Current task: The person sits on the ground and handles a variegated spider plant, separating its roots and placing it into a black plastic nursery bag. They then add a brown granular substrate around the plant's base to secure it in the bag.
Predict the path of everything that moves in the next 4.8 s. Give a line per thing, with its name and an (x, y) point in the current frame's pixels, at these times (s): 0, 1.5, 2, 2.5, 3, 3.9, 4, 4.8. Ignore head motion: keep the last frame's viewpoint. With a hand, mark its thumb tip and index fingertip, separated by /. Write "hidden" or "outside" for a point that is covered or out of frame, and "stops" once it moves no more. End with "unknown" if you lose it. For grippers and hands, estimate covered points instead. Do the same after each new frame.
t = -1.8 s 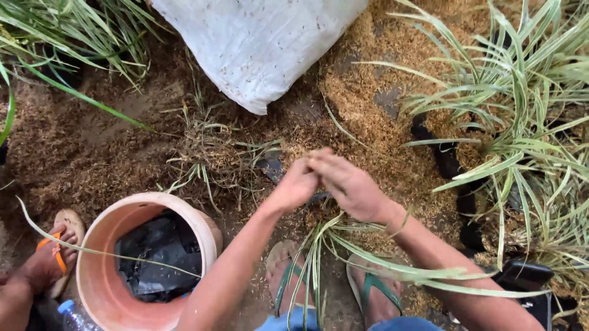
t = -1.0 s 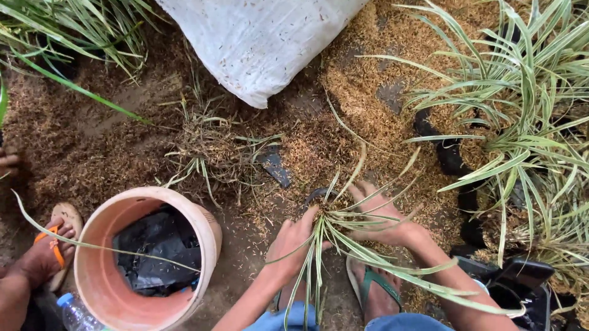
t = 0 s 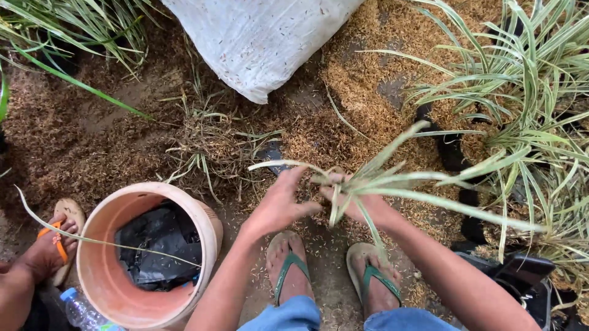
variegated spider plant: (348, 188) (347, 187) (349, 185) (355, 188) (340, 192) (356, 210) (355, 210) (352, 203)
left hand: (323, 213)/(309, 169) (320, 202)/(315, 196) (329, 199)/(323, 191) (336, 205)/(333, 183) (343, 202)/(334, 204) (335, 206)/(343, 199) (333, 204)/(341, 199) (327, 207)/(338, 198)
right hand: (322, 191)/(321, 181) (325, 191)/(319, 188) (334, 195)/(330, 193) (343, 200)/(342, 195) (366, 203)/(360, 188) (364, 204)/(362, 180) (364, 208)/(353, 189) (381, 133)/(389, 123)

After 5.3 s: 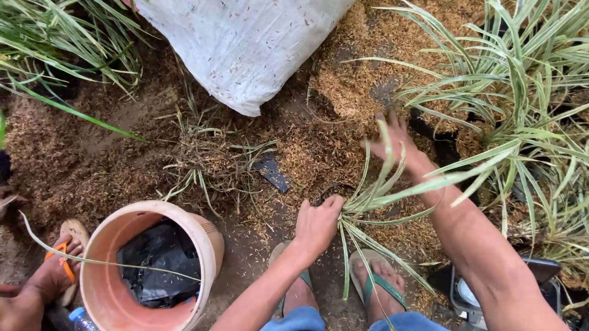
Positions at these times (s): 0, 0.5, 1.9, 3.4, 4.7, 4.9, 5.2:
variegated spider plant: (347, 211) (349, 215) (351, 231) (348, 197) (344, 205) (342, 203) (345, 208)
filled black nursery bag: (331, 196) (329, 197) (330, 198) (341, 208) (339, 211) (339, 210) (343, 213)
left hand: (325, 215)/(337, 203) (337, 226)/(343, 204) (337, 217)/(343, 213) (344, 205)/(330, 201) (327, 212)/(331, 201) (323, 207)/(324, 204) (328, 207)/(330, 202)
right hand: (357, 141)/(374, 115) (378, 185)/(374, 169) (351, 193)/(346, 195) (372, 232)/(364, 220) (359, 220)/(351, 234) (359, 217)/(354, 203) (352, 214)/(347, 196)

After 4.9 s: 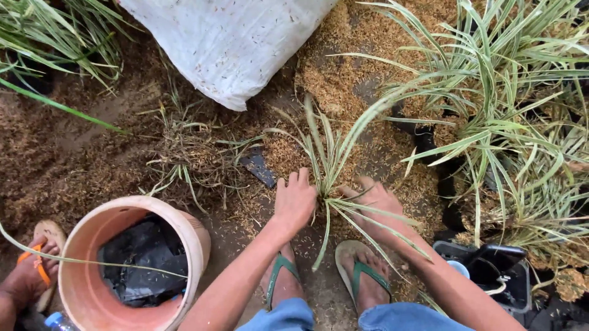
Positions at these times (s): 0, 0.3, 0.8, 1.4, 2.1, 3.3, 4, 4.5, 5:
variegated spider plant: (328, 195) (331, 200) (331, 200) (330, 200) (328, 199) (332, 204) stops
left hand: (310, 199)/(310, 197) (315, 199)/(316, 194) (306, 201)/(303, 189) (306, 192)/(302, 186) (312, 208)/(307, 215) (318, 195)/(314, 192) (313, 193)/(313, 189) (314, 205)/(306, 184) (319, 218)/(309, 184)
right hand: (345, 208)/(340, 194) (338, 206)/(333, 188) (338, 199)/(337, 191) (345, 190)/(334, 181) (342, 201)/(350, 204) (338, 189)/(340, 190) (331, 194)/(331, 186) (346, 200)/(338, 179) (343, 210)/(334, 180)

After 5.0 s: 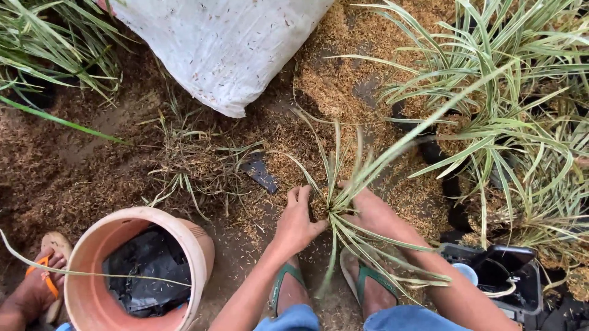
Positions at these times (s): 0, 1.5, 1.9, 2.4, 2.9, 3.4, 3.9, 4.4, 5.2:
variegated spider plant: (334, 210) (341, 215) (345, 238) (338, 223) (334, 208) (332, 175) (337, 181) (334, 207) (335, 208)
filled black nursery bag: (325, 207) (329, 197) (325, 201) (325, 198) (333, 211) (337, 205) (335, 210) (325, 206) (327, 208)
left hand: (321, 223)/(310, 190) (327, 225)/(345, 201) (340, 227)/(343, 226) (327, 213)/(336, 207) (320, 225)/(329, 193) (332, 193)/(316, 199) (331, 200)/(319, 201) (317, 212)/(318, 204) (312, 215)/(301, 229)
right hand: (345, 215)/(336, 185) (351, 214)/(344, 195) (348, 212)/(334, 194) (345, 211)/(340, 203) (353, 222)/(359, 201) (365, 237)/(364, 230) (351, 248)/(345, 239) (344, 216)/(342, 205) (355, 199)/(351, 192)

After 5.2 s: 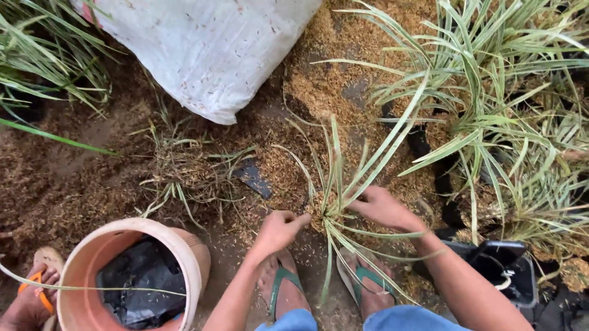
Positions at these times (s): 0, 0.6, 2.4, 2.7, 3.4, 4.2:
variegated spider plant: (329, 212) (329, 210) (405, 56) (408, 49) (466, 53) hidden
filled black nursery bag: (322, 213) (322, 210) (404, 78) (394, 86) (431, 67) (426, 70)
left hand: (307, 220)/(297, 235) (311, 222)/(307, 222) (294, 226)/(296, 220) (295, 225)/(296, 221) (292, 233)/(294, 227) (251, 199)/(253, 181)
right hand: (349, 203)/(345, 196) (344, 203)/(339, 201) (424, 66)/(428, 73) (424, 71)/(422, 63) (435, 72)/(442, 73) (331, 191)/(317, 155)

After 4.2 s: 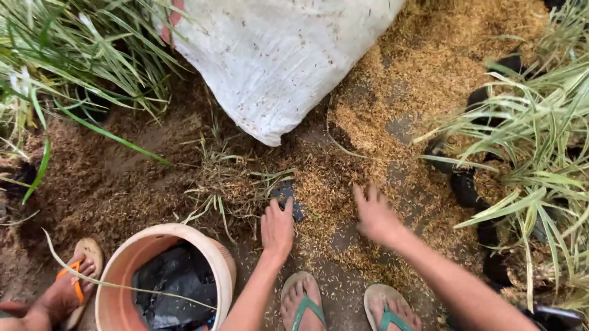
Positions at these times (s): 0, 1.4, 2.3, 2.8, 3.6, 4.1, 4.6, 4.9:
flat black nursery bag: (287, 200) (221, 194) (230, 177) (226, 177) (222, 183) (273, 214) (264, 214) (224, 189)
flat black nursery bag: hidden hidden hidden hidden hidden hidden (196, 191) (263, 210)
left hand: (284, 216)/(288, 198) (213, 195)/(208, 184) (244, 203)/(243, 187) (241, 192)/(242, 184) (210, 171)/(213, 169) (266, 197)/(267, 194) (184, 184)/(194, 185) (240, 196)/(250, 208)
right hand: (369, 221)/(358, 182) (370, 244)/(374, 220) (372, 243)/(376, 220) (372, 244)/(375, 220) (374, 247)/(376, 222) (286, 209)/(300, 187) (283, 213)/(277, 200) (306, 202)/(302, 202)

